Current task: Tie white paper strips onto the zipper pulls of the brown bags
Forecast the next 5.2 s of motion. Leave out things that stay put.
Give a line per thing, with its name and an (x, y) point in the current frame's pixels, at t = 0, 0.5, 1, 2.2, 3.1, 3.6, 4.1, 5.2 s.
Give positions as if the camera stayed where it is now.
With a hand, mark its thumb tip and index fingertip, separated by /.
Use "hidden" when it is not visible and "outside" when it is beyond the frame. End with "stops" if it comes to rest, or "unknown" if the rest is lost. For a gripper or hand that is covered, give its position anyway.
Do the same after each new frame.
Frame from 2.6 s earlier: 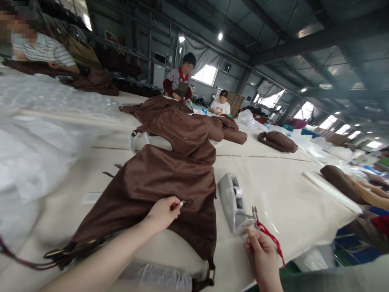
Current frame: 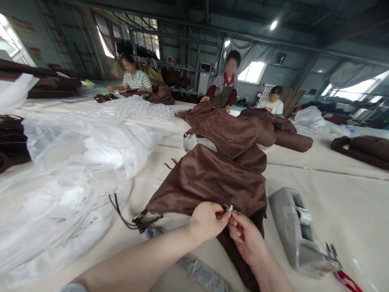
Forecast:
small white paper wrap: (230, 208) (230, 210) (228, 209) (234, 215) (234, 212) (235, 211) hidden hidden
left hand: (229, 213)/(224, 222) (227, 217)/(230, 213) (223, 212)/(230, 212) (233, 205)/(232, 205) (232, 207)/(231, 205) (233, 210)/(230, 206) (234, 205)/(232, 202) (220, 182)/(217, 168)
right hand: (233, 213)/(234, 220) (237, 208)/(230, 217) (229, 211)/(229, 222) (236, 218)/(236, 227) (238, 216)/(238, 217) (239, 215)/(240, 216) (239, 217)/(238, 221) (233, 208)/(228, 207)

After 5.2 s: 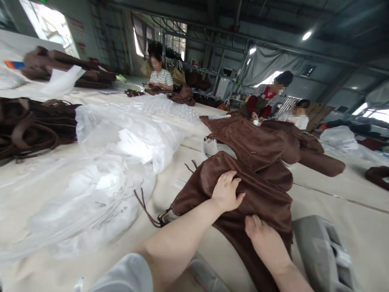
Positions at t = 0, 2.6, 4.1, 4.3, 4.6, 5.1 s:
brown leather bag: (243, 199) (259, 206) (251, 196) (251, 201) (252, 201) (249, 197)
long white paper strip: hidden (231, 212) (167, 217) (161, 240) (166, 236) (169, 217)
left hand: (244, 194)/(242, 180) (229, 251)/(223, 243) (197, 192)/(200, 199) (206, 207)/(203, 207) (207, 208)/(208, 217) (188, 180)/(185, 185)
right hand: (254, 225)/(248, 223) (231, 223)/(218, 224) (199, 209)/(200, 223) (194, 225)/(196, 236) (188, 228)/(191, 239) (204, 205)/(203, 219)

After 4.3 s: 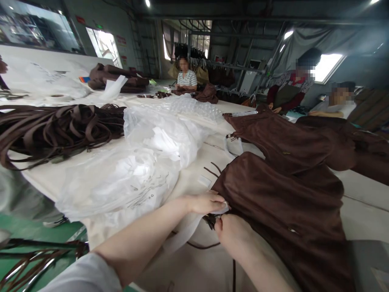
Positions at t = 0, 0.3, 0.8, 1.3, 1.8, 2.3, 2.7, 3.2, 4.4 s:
brown leather bag: (286, 207) (287, 207) (283, 202) (277, 205) (320, 182) (284, 186) (281, 186) (283, 188) (285, 192)
long white paper strip: (190, 227) (192, 225) (195, 208) (194, 218) (211, 210) (198, 205) (192, 199) (181, 206) (181, 250)
left hand: (232, 205)/(228, 204) (233, 206)/(233, 215) (213, 176)/(210, 181) (225, 195)/(220, 198) (233, 184)/(228, 190) (220, 175)/(212, 182) (218, 185)/(211, 186) (210, 174)/(209, 189) (222, 240)/(213, 238)
right hand: (218, 220)/(220, 232) (213, 222)/(214, 233) (230, 202)/(228, 216) (310, 203)/(347, 214) (383, 198)/outside (271, 190)/(272, 199) (247, 234)/(247, 234) (255, 230)/(254, 233) (242, 208)/(240, 210)

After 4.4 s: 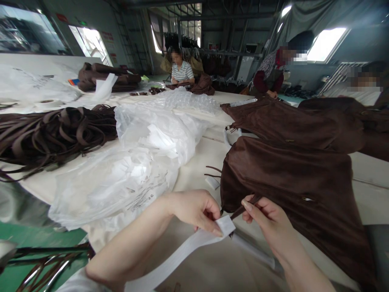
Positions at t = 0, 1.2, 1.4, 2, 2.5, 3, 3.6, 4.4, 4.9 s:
long white paper strip: (182, 253) (185, 270) (188, 269) (190, 265) (195, 265) (204, 261) (202, 255) (208, 229) (207, 229)
left hand: (226, 239)/(216, 237) (222, 250)/(204, 247) (222, 249)/(201, 244) (232, 237)/(218, 239) (232, 227)/(216, 233) (231, 216)/(225, 227) (234, 211)/(224, 221) (228, 192)/(228, 195) (230, 205)/(234, 198)
right hand: (246, 203)/(243, 205) (261, 231)/(248, 212) (244, 233)/(222, 218) (256, 227)/(243, 213) (240, 225)/(233, 216) (245, 219)/(244, 219) (235, 213)/(240, 227) (229, 193)/(229, 195) (237, 192)/(233, 197)

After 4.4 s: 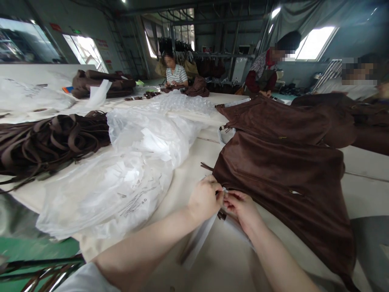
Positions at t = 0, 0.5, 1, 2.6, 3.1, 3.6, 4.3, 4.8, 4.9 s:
brown leather bag: (283, 178) (285, 178) (285, 179) (271, 175) (266, 164) (281, 179) (275, 175) stops
long white paper strip: (202, 231) (201, 231) (198, 231) (194, 215) (192, 212) (192, 223) (192, 225) (199, 240) (199, 238)
piece of clear tape: hidden hidden hidden outside (377, 283) (285, 212) (218, 194) hidden hidden
left hand: (222, 192)/(222, 195) (224, 206)/(228, 198) (227, 196)/(227, 206) (215, 189)/(212, 196) (215, 194)/(213, 199) (217, 197)/(216, 203) (217, 186)/(217, 198) (226, 191)/(223, 206) (226, 192)/(225, 209)
right hand: (223, 194)/(224, 195) (230, 192)/(226, 197) (230, 191)/(230, 203) outside unknown

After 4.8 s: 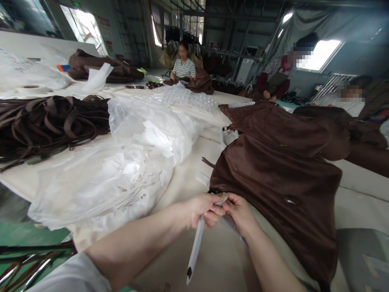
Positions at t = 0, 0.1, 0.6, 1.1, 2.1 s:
long white paper strip: (198, 239) (197, 238) (220, 198) (213, 209) (195, 234)
left hand: (228, 194)/(224, 208) (227, 194)/(225, 211) (216, 207)/(218, 206) unknown
right hand: (220, 197)/(219, 205) (220, 196)/(221, 206) (235, 189)/(227, 213) (225, 196)/(229, 212) (221, 198)/(221, 205)

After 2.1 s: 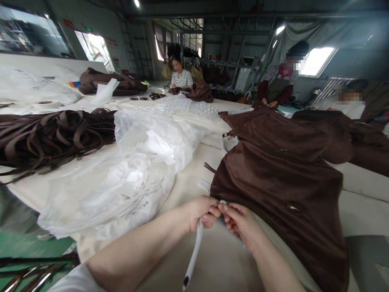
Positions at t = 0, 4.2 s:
brown leather bag: (283, 191) (252, 187)
left hand: (220, 207)/(220, 208) (206, 179)/(202, 180)
right hand: (223, 204)/(222, 212) (264, 221)/(251, 206)

